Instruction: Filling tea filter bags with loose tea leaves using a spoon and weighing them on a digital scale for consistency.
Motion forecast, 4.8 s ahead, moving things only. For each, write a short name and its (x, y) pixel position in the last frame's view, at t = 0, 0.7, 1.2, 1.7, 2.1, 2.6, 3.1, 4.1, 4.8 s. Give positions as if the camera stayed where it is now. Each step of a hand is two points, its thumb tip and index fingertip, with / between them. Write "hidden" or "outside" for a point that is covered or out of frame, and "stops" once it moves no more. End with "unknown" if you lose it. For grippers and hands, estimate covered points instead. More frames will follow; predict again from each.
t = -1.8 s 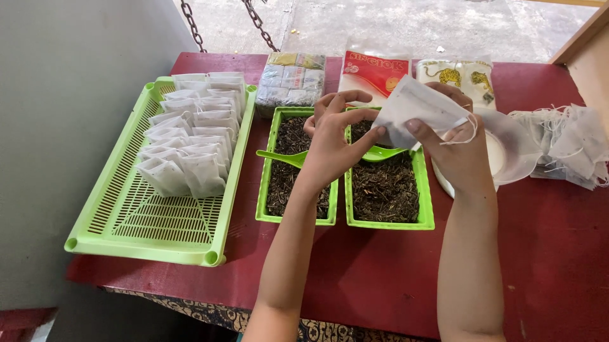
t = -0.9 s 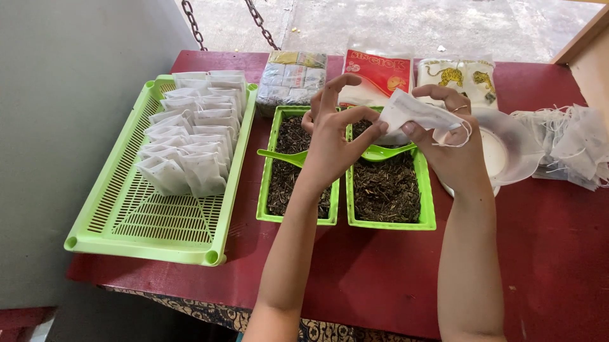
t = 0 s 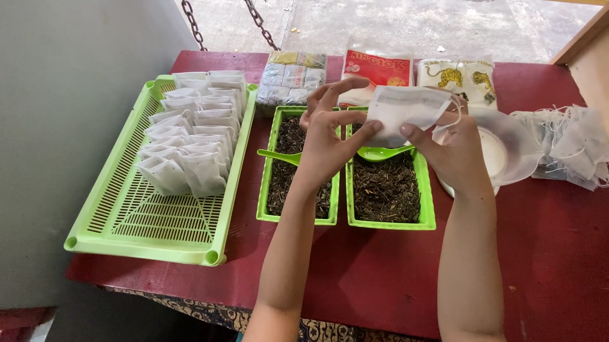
white filled tea filter bag: (404, 115) (397, 121) (393, 123) (386, 116) (382, 118) (374, 119) (435, 124) (490, 131) (494, 128)
left hand: (379, 123)/(377, 125) (382, 137)/(375, 133) (385, 135)/(383, 125) (373, 130)/(361, 130) (365, 129)/(353, 132) (355, 126)/(346, 131) (410, 130)/(403, 130) (462, 128)/(459, 127) (452, 117)/(454, 119)
right hand: (400, 129)/(404, 115) (406, 123)/(409, 105) (400, 120)/(400, 109) (405, 126)/(415, 128) (400, 127)/(407, 124) (393, 131)/(401, 127) (453, 139)/(462, 132) (510, 144)/(517, 142) (548, 148)/(545, 145)

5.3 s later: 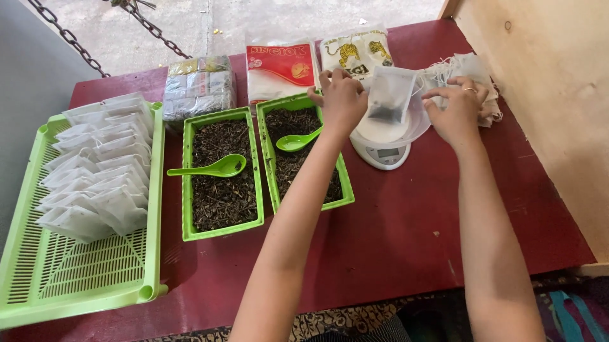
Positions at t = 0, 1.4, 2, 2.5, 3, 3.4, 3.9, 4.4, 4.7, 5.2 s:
white filled tea filter bag: (390, 94) (357, 88) (208, 118) (106, 194) (123, 218) (127, 217) (117, 224) stops
left hand: (363, 96)/(362, 98) (329, 101)/(326, 101) (188, 133)/(188, 135) (94, 205)/(90, 206) (89, 227)/(94, 225) (93, 198)/(94, 197) (216, 132)/(215, 132) (363, 103)/(358, 96) (417, 102)/(408, 96) (445, 114)/(448, 102)
right hand: (427, 105)/(427, 99) (378, 96)/(383, 93) (236, 115)/(238, 113) (128, 199)/(133, 197) (146, 217)/(151, 213) (152, 191)/(157, 187) (266, 123)/(270, 122) (397, 104)/(399, 104) (450, 104)/(451, 103) (465, 120)/(474, 107)

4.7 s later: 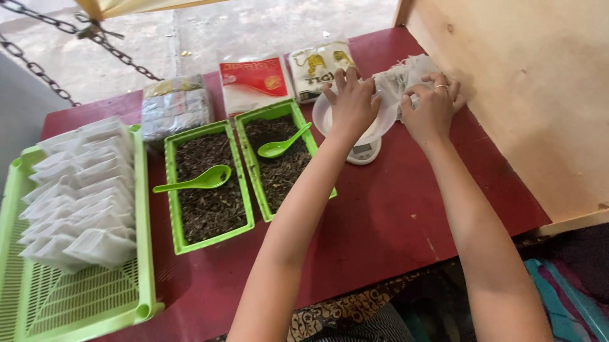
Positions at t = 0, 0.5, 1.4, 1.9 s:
left hand: (378, 101)/(369, 96) (405, 110)/(406, 98) (405, 110)/(406, 104) (393, 108)/(402, 101)
right hand: (407, 100)/(408, 99) (423, 113)/(428, 101) (424, 110)/(426, 105) (433, 99)/(432, 99)

